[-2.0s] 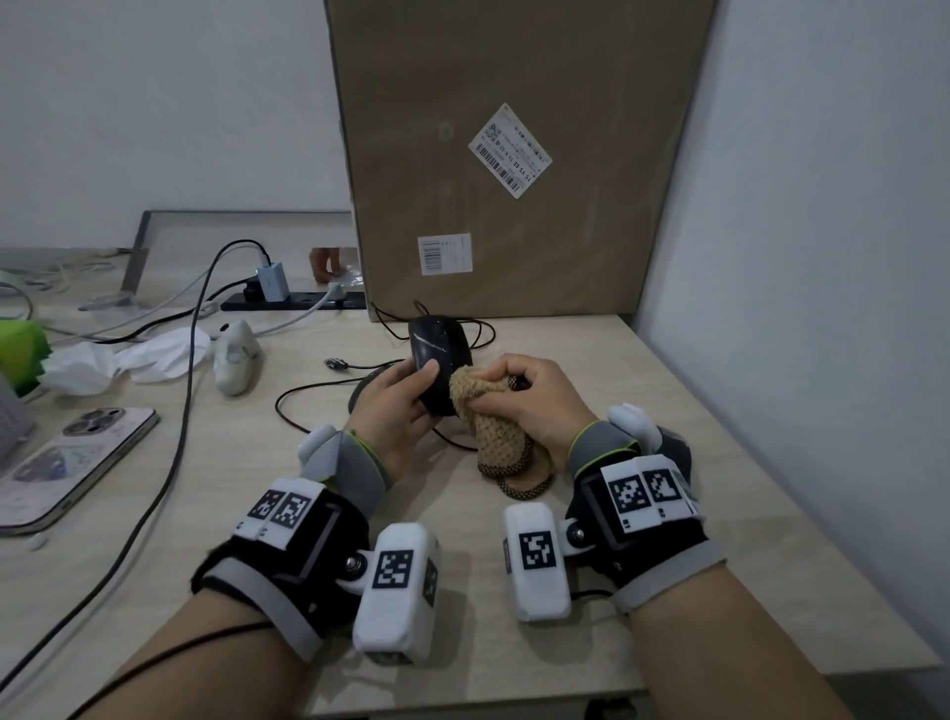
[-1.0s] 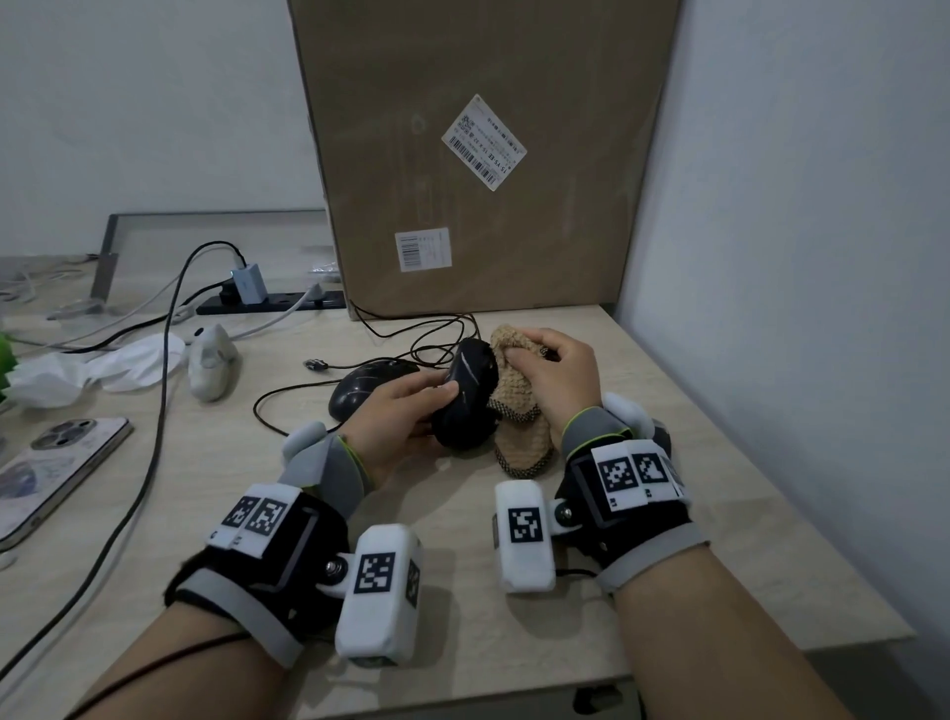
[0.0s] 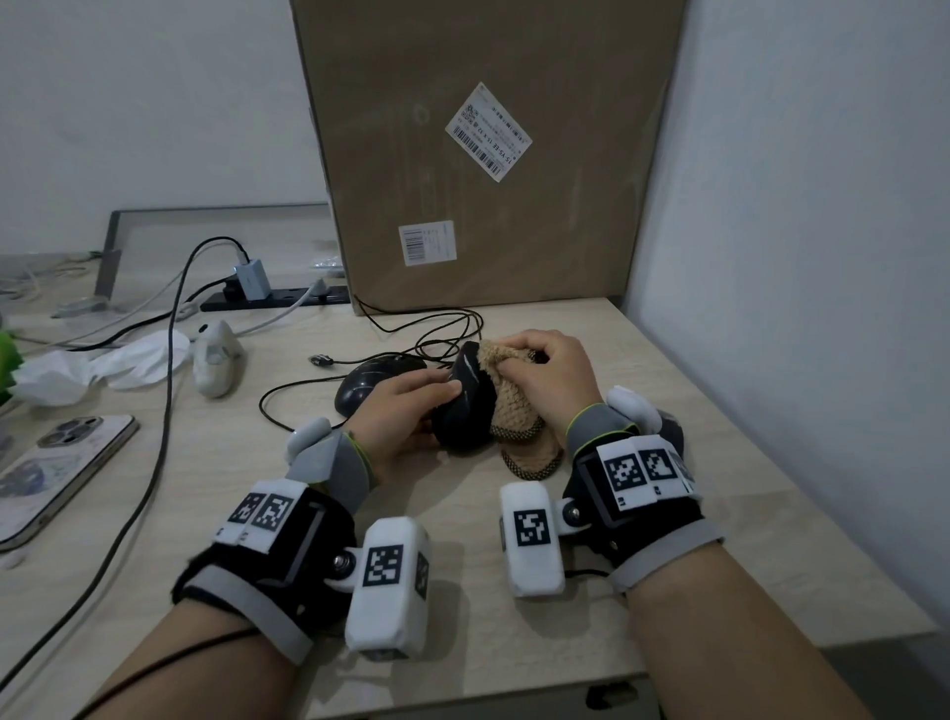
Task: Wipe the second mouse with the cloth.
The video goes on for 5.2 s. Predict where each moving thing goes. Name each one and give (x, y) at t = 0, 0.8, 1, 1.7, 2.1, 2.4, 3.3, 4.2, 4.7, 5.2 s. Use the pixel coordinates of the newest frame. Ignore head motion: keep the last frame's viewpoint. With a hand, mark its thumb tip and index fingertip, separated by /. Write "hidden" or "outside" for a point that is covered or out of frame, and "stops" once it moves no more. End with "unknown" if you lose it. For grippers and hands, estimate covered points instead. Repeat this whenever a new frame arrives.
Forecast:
black wired mouse: (466, 396) (462, 389) (460, 400) (472, 397) (478, 403) (473, 400) (470, 383) (416, 338) (444, 348) (426, 342)
brown knitted cloth: (518, 408) (531, 401) (513, 416) (526, 401) (530, 405) (521, 398) (506, 392) (478, 415) (479, 397) (467, 402)
left hand: (458, 382)/(465, 371) (450, 374)/(454, 368) (454, 379)/(456, 372) (458, 383)/(467, 373) (466, 389)/(477, 380) (465, 385)/(475, 374) (454, 374)/(476, 362) (414, 342)/(429, 337) (449, 351)/(465, 350) (430, 357)/(435, 338)
right hand: (497, 360)/(488, 345) (525, 348)/(517, 334) (490, 366)/(480, 353) (518, 349)/(512, 333) (519, 351)/(512, 338) (508, 345)/(499, 320) (491, 341)/(485, 314) (448, 385)/(443, 362) (477, 343)/(476, 320) (459, 360)/(472, 334)

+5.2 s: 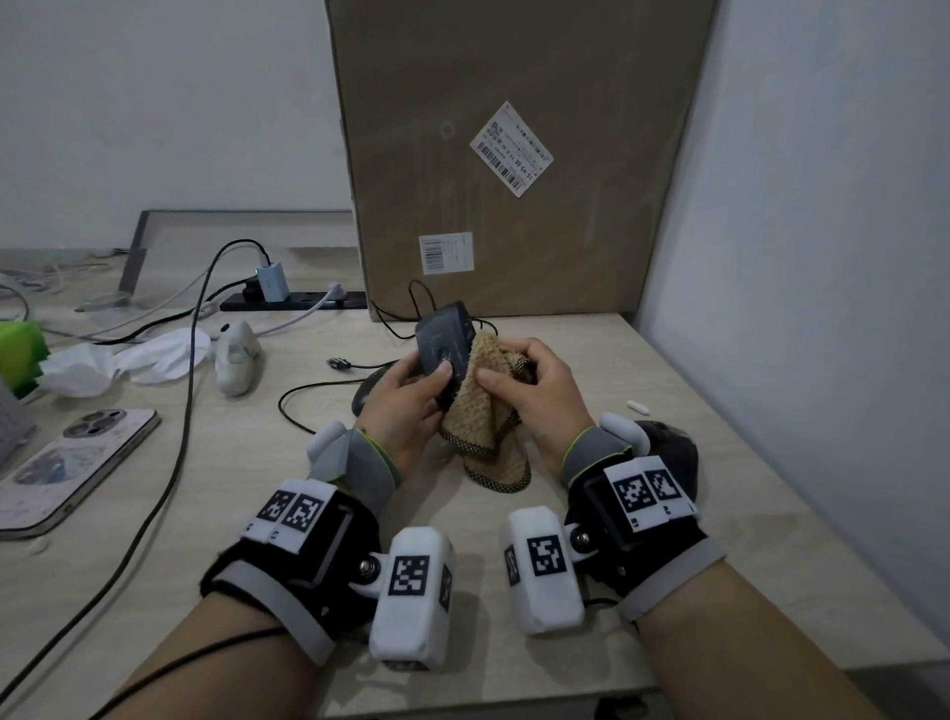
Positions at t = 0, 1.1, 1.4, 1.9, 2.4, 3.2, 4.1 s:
black wired mouse: (445, 350) (432, 343) (446, 345) (498, 398) (464, 351) (455, 347) (493, 398)
brown knitted cloth: (484, 411) (484, 412) (489, 409) (535, 388) (498, 414) (491, 407) (526, 394)
left hand: (449, 366)/(455, 347) (440, 356)/(443, 345) (443, 352)/(433, 339) (487, 398)/(494, 370) (457, 365)/(455, 341) (451, 358)/(462, 338) (488, 387)/(501, 361)
right hand: (479, 370)/(492, 345) (464, 378)/(485, 347) (473, 367)/(496, 333) (530, 337)/(549, 340) (482, 369)/(500, 356) (472, 374)/(471, 337) (527, 335)/(525, 320)

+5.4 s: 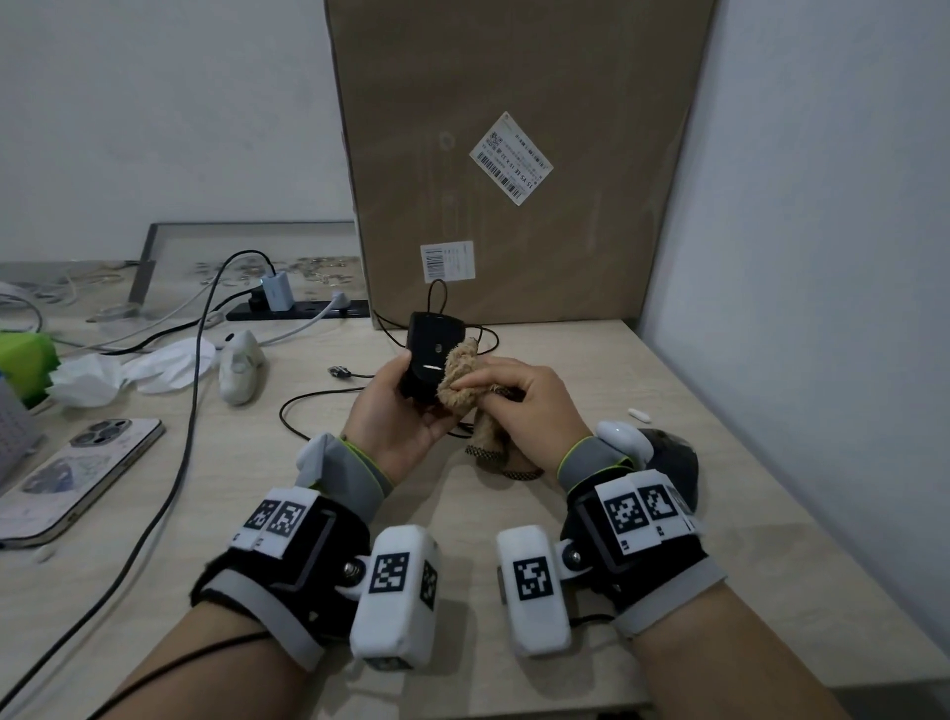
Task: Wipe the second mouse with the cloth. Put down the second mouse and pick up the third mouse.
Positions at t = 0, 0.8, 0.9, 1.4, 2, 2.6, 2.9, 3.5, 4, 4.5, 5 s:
black wired mouse: (430, 356) (452, 371) (463, 382) (445, 363) (446, 383) (446, 405) (422, 365) (393, 341) (413, 342) (322, 319) (435, 347)
brown knitted cloth: (482, 416) (505, 406) (509, 385) (506, 398) (483, 402) (515, 402) (496, 406) (507, 408) (491, 433) (517, 406) (507, 416)
left hand: (418, 353)/(453, 351) (441, 362)/(464, 357) (455, 370)/(477, 364) (426, 357)/(461, 351) (452, 351)/(480, 353) (450, 364)/(488, 419) (406, 329)/(459, 360) (365, 310)/(431, 321) (391, 311)/(448, 317) (295, 292)/(345, 284) (413, 316)/(481, 333)
right hand: (480, 398)/(452, 380) (501, 364)/(495, 342) (509, 352)/(503, 325) (516, 347)/(515, 323) (479, 365)/(471, 328) (508, 341)/(489, 336) (500, 348)/(493, 343) (507, 347)/(507, 344) (467, 390)/(467, 369) (527, 355)/(527, 350) (507, 365)/(504, 344)

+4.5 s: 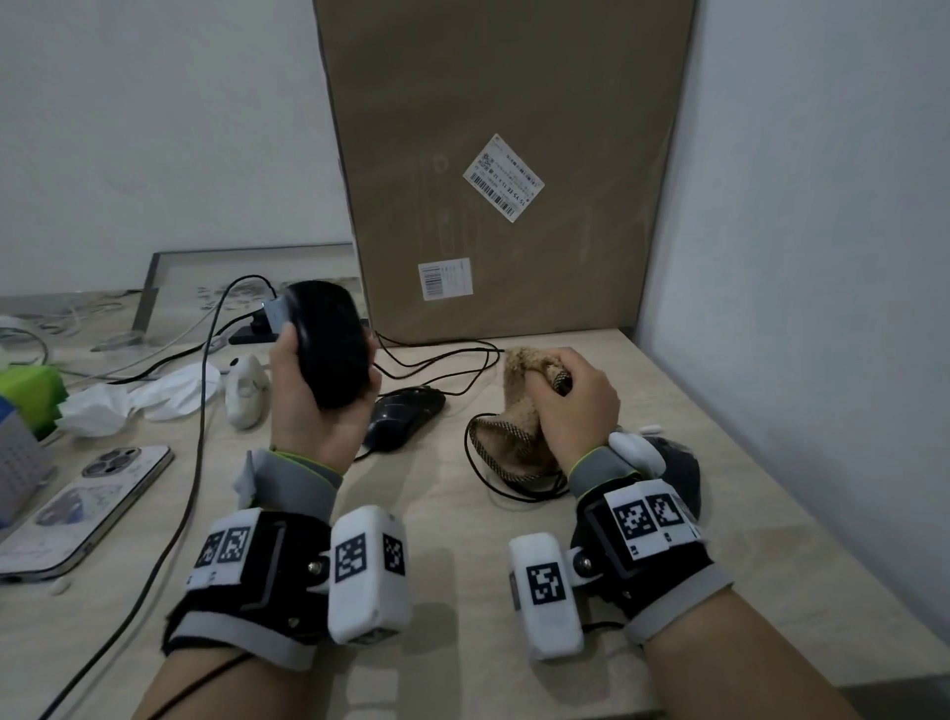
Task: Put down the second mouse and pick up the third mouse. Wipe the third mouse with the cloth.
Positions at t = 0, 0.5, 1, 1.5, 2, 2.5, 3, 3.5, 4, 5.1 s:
black wired mouse: (328, 343) (439, 367) (363, 334) (431, 367) (325, 344) (436, 366) (410, 356) (440, 369) (421, 362) (424, 362)
brown knitted cloth: (521, 420) (511, 429) (520, 425) (510, 413) (519, 420) (508, 424) (498, 446) (519, 421) (498, 442) (496, 432)
left hand: (301, 318)/(349, 308) (417, 337)/(483, 351) (341, 313)/(396, 298) (414, 338)/(469, 345) (302, 320)/(350, 311) (418, 338)/(460, 340) (390, 326)/(434, 328) (426, 344)/(466, 351) (401, 331)/(456, 338) (403, 333)/(457, 338)
right hand: (528, 369)/(528, 364) (509, 380)/(506, 359) (536, 379)/(531, 363) (517, 370)/(514, 363) (531, 381)/(523, 365) (509, 382)/(505, 361) (496, 403)/(487, 390) (521, 373)/(520, 363) (482, 405)/(473, 391) (492, 394)/(479, 374)

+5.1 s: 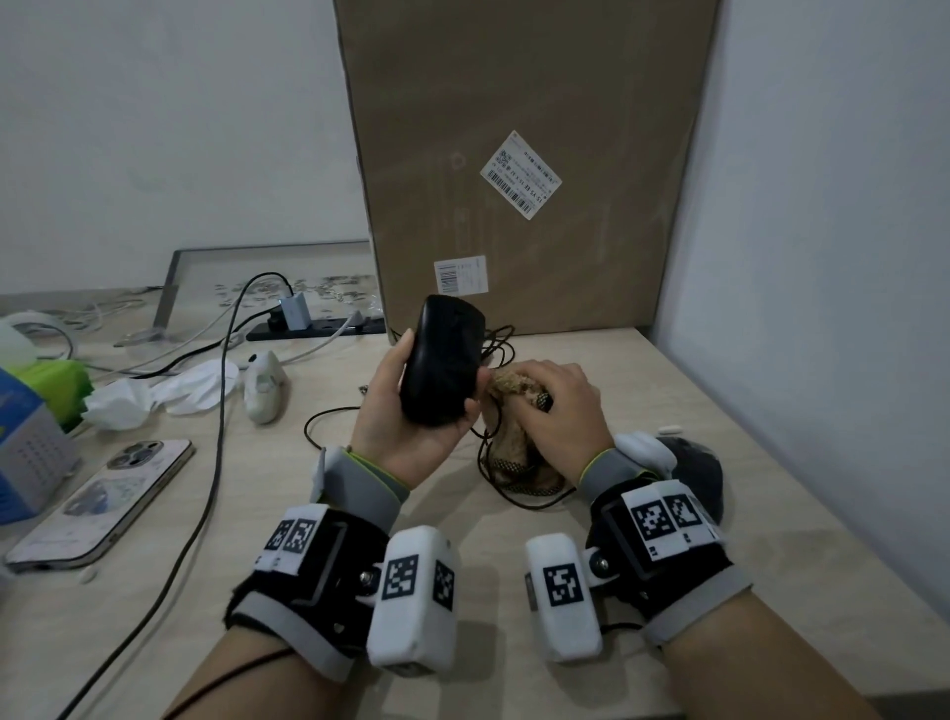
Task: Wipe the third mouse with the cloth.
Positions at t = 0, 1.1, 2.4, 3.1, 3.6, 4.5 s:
black wired mouse: (442, 359) (487, 363) (454, 360) (389, 346) (504, 382) (572, 406)
brown knitted cloth: (514, 430) (531, 429) hidden (553, 383) (613, 366) (611, 378)
left hand: (423, 330)/(475, 335) (450, 337)/(504, 339) (424, 334)/(474, 334) (355, 313)/(405, 311) (474, 350)/(505, 373) (532, 381)/(522, 394)
right hand: (510, 392)/(496, 372) (519, 381)/(532, 396) (522, 401)/(495, 379) (573, 381)/(574, 368) (619, 360)/(616, 354) (620, 377)/(607, 359)

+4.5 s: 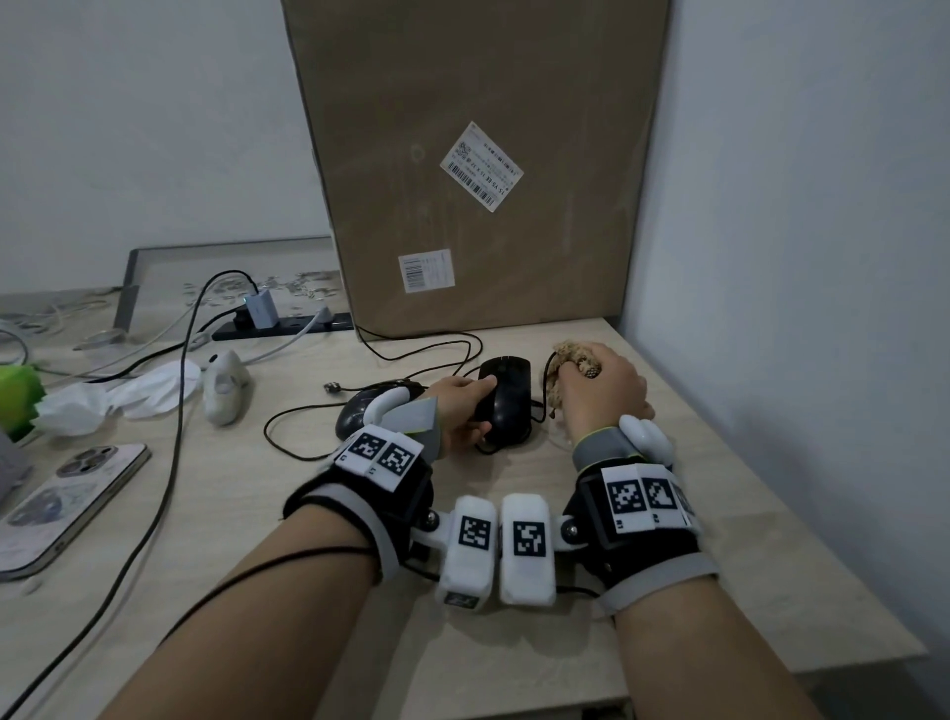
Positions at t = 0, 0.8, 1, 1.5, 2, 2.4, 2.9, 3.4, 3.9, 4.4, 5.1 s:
black wired mouse: (505, 401) (441, 430) stops
brown knitted cloth: (568, 370) (534, 366) (526, 358) (518, 381) (507, 368) (537, 340) (609, 333) (556, 373) (609, 259) (606, 345) (700, 337)
left hand: (493, 374)/(485, 388) (404, 381)/(417, 386) (425, 397)/(430, 405) (496, 366)/(484, 374) (478, 383)/(480, 378) (457, 369)/(472, 377) (385, 338)/(396, 333) (423, 321)/(438, 323) (507, 242)/(523, 253) (540, 246)/(554, 266) (493, 263)/(494, 256)
right hand: (576, 369)/(564, 351) (535, 354)/(527, 332) (526, 350)/(507, 328) (503, 370)/(485, 354) (504, 359)/(490, 339) (546, 315)/(548, 304) (638, 303)/(637, 295) (549, 305)/(527, 308) (619, 177)/(620, 174) (566, 281)/(554, 246) (650, 269)/(652, 271)

